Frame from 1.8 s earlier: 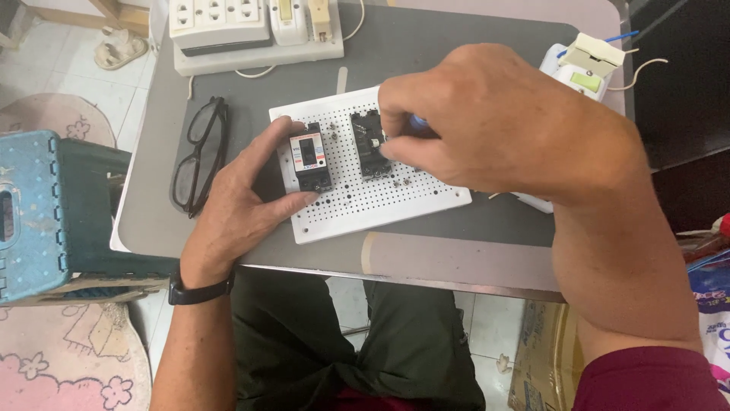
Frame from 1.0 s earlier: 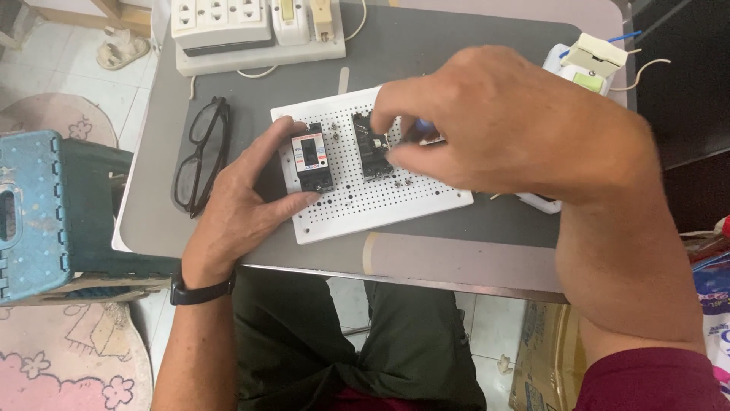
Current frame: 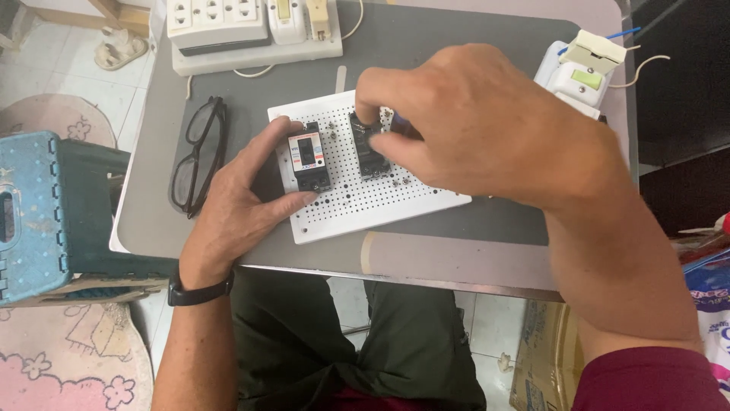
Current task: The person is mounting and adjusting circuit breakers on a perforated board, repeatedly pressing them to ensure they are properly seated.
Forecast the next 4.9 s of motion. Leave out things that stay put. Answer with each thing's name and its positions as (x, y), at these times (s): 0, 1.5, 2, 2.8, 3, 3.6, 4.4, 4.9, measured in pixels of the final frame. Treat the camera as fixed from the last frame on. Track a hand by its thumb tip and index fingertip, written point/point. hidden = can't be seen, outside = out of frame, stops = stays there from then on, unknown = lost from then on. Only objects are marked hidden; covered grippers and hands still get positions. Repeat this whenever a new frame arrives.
blue-handled screwdriver: (403, 126) (395, 110) (402, 113) (399, 138) (399, 136) (400, 131) (395, 137) hidden
right hand: (386, 131)/(383, 119) (392, 126)/(354, 101) (372, 129)/(393, 117) (390, 142)/(381, 151) (367, 132)/(408, 132) (402, 138)/(379, 133) (398, 146)/(354, 138) (389, 140)/(353, 138)

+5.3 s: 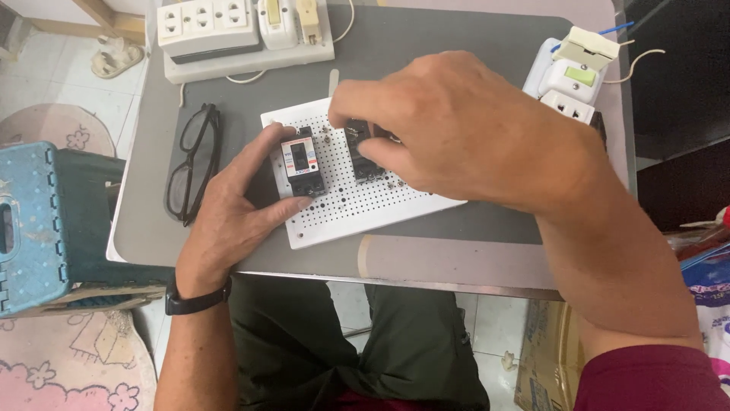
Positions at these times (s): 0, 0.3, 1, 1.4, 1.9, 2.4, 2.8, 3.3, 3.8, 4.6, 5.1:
right hand: (374, 136)/(358, 131) (375, 135)/(362, 127) (373, 115)/(383, 126) (380, 126)/(391, 128) (387, 147)/(327, 131) (365, 138)/(342, 129) (363, 128)/(367, 119) (370, 146)/(387, 133) (385, 151)/(379, 152) (376, 149)/(351, 137) (373, 138)/(372, 126)

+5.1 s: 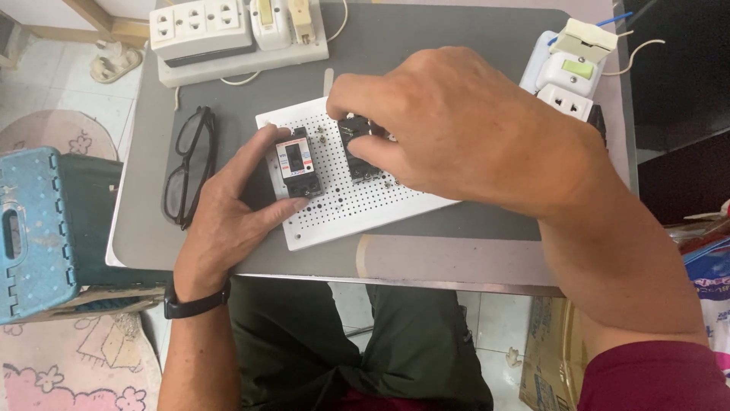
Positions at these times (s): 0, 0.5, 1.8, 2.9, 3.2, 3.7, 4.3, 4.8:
right hand: (366, 138)/(364, 126) (381, 145)/(334, 141) (373, 151)/(313, 132) (390, 140)/(377, 132) (364, 125)/(385, 137) (384, 139)/(358, 128) (375, 134)/(325, 129) (390, 137)/(337, 131)

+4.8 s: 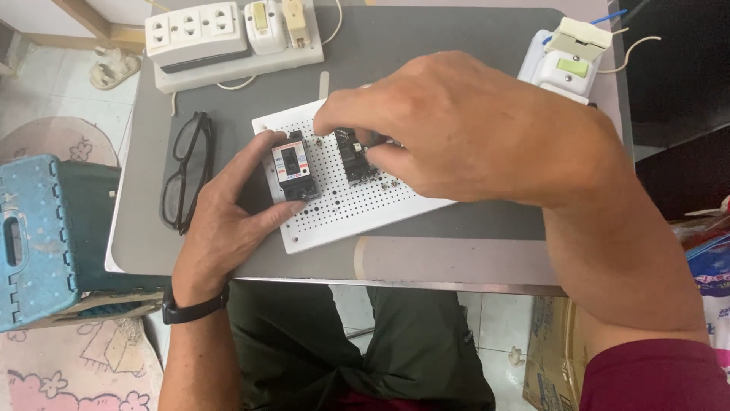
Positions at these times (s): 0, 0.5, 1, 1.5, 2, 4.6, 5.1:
right hand: (383, 140)/(330, 134) (355, 142)/(395, 137) (378, 146)/(357, 131) (366, 143)/(349, 127) (366, 149)/(314, 129) (366, 136)/(354, 118) (369, 134)/(354, 119)

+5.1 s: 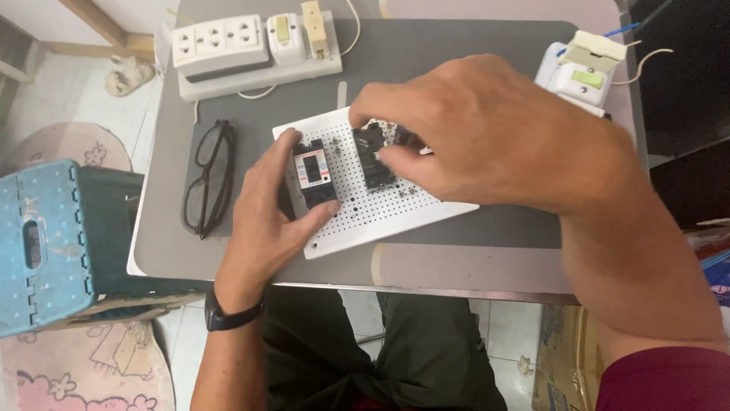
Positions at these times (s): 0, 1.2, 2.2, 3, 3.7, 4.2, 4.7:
white perforated board with circuit breakers: (374, 171) (361, 163) (371, 172) stops
blue-handled screwdriver: (409, 139) (415, 178) hidden hidden (415, 149) hidden hidden
left hand: (334, 207)/(291, 136) (341, 218)/(294, 152) (336, 219)/(296, 147) (335, 218)/(298, 148) (348, 212)/(301, 144) stops
right hand: (396, 147)/(382, 132) (416, 186)/(454, 176) (403, 151)/(386, 152) (397, 154)/(404, 162) (404, 156)/(440, 155) (391, 157)/(422, 157) (413, 156)/(411, 161)

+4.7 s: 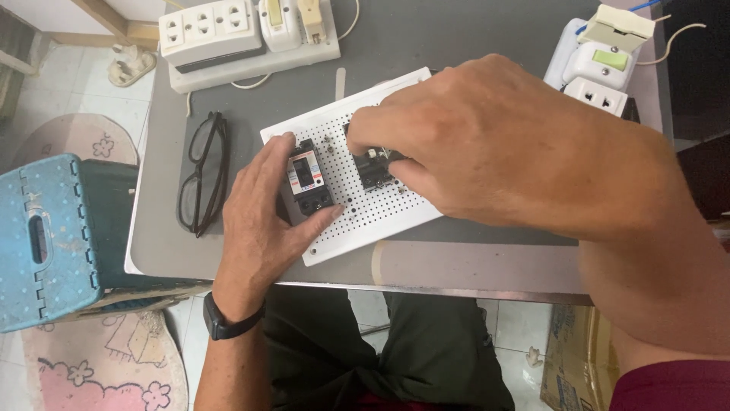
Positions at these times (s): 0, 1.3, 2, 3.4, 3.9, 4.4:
right hand: (408, 150)/(406, 156) (389, 144)/(401, 142) (393, 137)/(408, 146) (405, 145)/(346, 155) (387, 148)/(358, 140) (402, 157)/(361, 147)

